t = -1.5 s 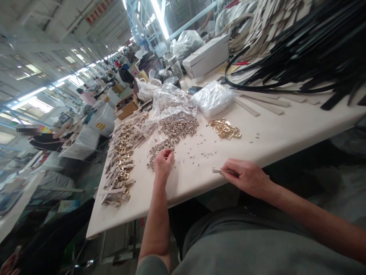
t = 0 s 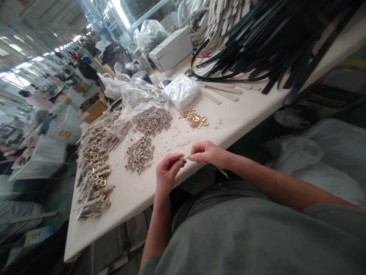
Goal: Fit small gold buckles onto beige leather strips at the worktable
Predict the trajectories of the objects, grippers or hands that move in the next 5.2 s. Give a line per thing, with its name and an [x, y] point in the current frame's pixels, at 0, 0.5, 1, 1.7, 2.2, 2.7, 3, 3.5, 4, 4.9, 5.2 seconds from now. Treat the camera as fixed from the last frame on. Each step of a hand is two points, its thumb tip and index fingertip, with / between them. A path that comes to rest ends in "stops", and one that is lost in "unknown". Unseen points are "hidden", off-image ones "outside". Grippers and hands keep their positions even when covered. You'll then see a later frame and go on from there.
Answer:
beige leather strip: [204, 161] [196, 155] [197, 151] [199, 157] [194, 160] [198, 152] [194, 150] [196, 144] stops
small beige keeper loop: [183, 159] [177, 158] [181, 153] [185, 161] [192, 157] hidden hidden hidden hidden hidden hidden
handful of gold buckles: [193, 118] [193, 118] [193, 118] [193, 118] [193, 118] [193, 118] [193, 118] [193, 118] [193, 118] [192, 120] [182, 132]
left hand: [183, 162]/[181, 156] [177, 155]/[174, 161] [177, 154]/[176, 156] [186, 163]/[183, 162] [194, 162]/[191, 159] [191, 152]/[190, 156] [184, 149]/[184, 153] [135, 156]/[135, 157] [150, 156]/[151, 148] [199, 127]/[199, 120] [182, 147]/[182, 137]
right hand: [188, 159]/[194, 159] [189, 155]/[193, 157] [187, 152]/[192, 156] [191, 160]/[196, 166] [192, 158]/[186, 152] [199, 155]/[206, 159] [198, 150]/[202, 155] [196, 146]/[200, 151] stops

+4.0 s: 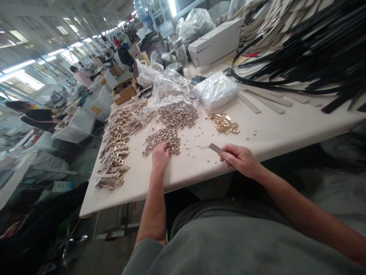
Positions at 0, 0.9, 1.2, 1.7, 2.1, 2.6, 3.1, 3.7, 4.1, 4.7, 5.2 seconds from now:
beige leather strip: [221, 152] [222, 153] [222, 154] [223, 153] [222, 153] [223, 153] [222, 153] [216, 158] [220, 178] [216, 159] [215, 159]
small gold buckle: hidden hidden hidden hidden [178, 143] [183, 148] [184, 148] [189, 150] [201, 151] [205, 154] [207, 154]
handful of gold buckles: [222, 123] [220, 125] [206, 135] [203, 137] stops
left hand: [167, 150]/[169, 143] [226, 133]/[228, 126] [202, 149]/[204, 140] [185, 148]/[185, 142] [177, 145]/[177, 142] [182, 148]/[183, 142] [184, 149]/[184, 148] [191, 148]/[187, 147] [201, 153]/[197, 151] [205, 153]/[201, 152] [206, 148]/[206, 146]
right hand: [220, 154]/[221, 160] [223, 155]/[223, 160] [223, 155]/[222, 160] [223, 155]/[223, 160] [222, 154]/[223, 160] [222, 154]/[223, 160] [221, 155]/[223, 160] [213, 159]/[217, 165] [210, 161]/[209, 167] [214, 158]/[211, 160] [213, 159]/[212, 164]

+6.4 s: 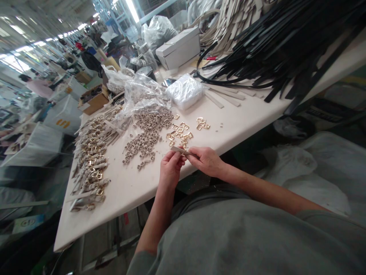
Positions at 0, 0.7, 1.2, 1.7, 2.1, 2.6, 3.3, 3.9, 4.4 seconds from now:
beige leather strip: [184, 153] [184, 154] [183, 154] [180, 152] [182, 154] [183, 155] [186, 160] [184, 157] [180, 137]
small gold buckle: [185, 154] [186, 154] [185, 154] [185, 154] [185, 155] [186, 157] [185, 161] [181, 162] [178, 158]
left hand: [181, 151]/[181, 148] [186, 153]/[180, 152] [183, 154]/[181, 153] [182, 152]/[182, 151] [184, 154]/[183, 156] [185, 153]/[184, 154] [184, 160]/[184, 154] [181, 160]/[178, 161] [179, 152]/[178, 151]
right hand: [187, 156]/[193, 161] [184, 158]/[190, 163] [186, 157]/[193, 163] [186, 155]/[191, 162] [186, 158]/[189, 163] [187, 159]/[193, 165] [187, 160]/[194, 166] [184, 158]/[193, 160] [185, 152]/[187, 150]

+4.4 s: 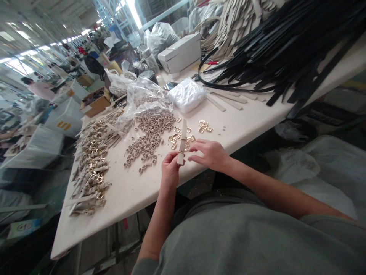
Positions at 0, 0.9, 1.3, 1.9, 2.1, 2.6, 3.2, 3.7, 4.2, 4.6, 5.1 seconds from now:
beige leather strip: [183, 141] [186, 130] [184, 132] [178, 135] [177, 140] [186, 147] [184, 143] [183, 139] [184, 140] [188, 145] [188, 149]
small gold buckle: [181, 161] [193, 146] [193, 149] [188, 153] [189, 154] [193, 162] [191, 156] [192, 155] stops
left hand: [182, 156]/[181, 155] [166, 142]/[164, 142] [168, 142]/[167, 144] [184, 152]/[182, 154] [186, 155]/[181, 153] [192, 163]/[187, 160] [188, 154]/[185, 153] [191, 155]/[190, 152] [195, 156]/[196, 153] [194, 155]/[191, 154] [192, 154]/[196, 155]
right hand: [188, 156]/[190, 153] [192, 142]/[190, 149] [190, 144]/[190, 152] [187, 152]/[190, 159] [187, 156]/[191, 162] [193, 164]/[201, 166] [191, 157]/[196, 162] [193, 156]/[195, 161] [198, 157]/[193, 159] [196, 155]/[190, 157] [192, 155]/[189, 156]

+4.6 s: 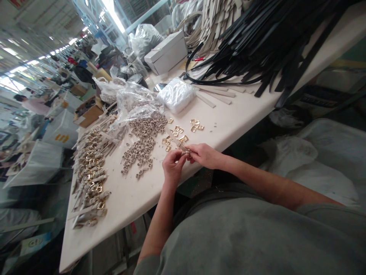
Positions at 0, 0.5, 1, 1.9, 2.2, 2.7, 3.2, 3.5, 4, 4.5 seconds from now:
beige leather strip: [181, 145] [181, 149] [180, 148] [170, 153] [172, 149] [170, 153] [172, 161] [169, 160] [171, 161] [168, 155]
left hand: [187, 154]/[185, 154] [185, 154]/[189, 155] [182, 151]/[182, 154] [181, 153]/[179, 151] [181, 152]/[181, 153] [181, 156]/[179, 155] [186, 159]/[183, 159] [183, 158]/[181, 156] [185, 157]/[182, 155] [178, 154]/[177, 154]
right hand: [189, 154]/[184, 157] [185, 155]/[183, 156] [186, 154]/[187, 157] [187, 155]/[189, 158] [188, 154]/[188, 156] [188, 154]/[190, 156] [191, 158]/[191, 161] [187, 156]/[189, 158] [187, 156]/[189, 159] [182, 156]/[183, 157]

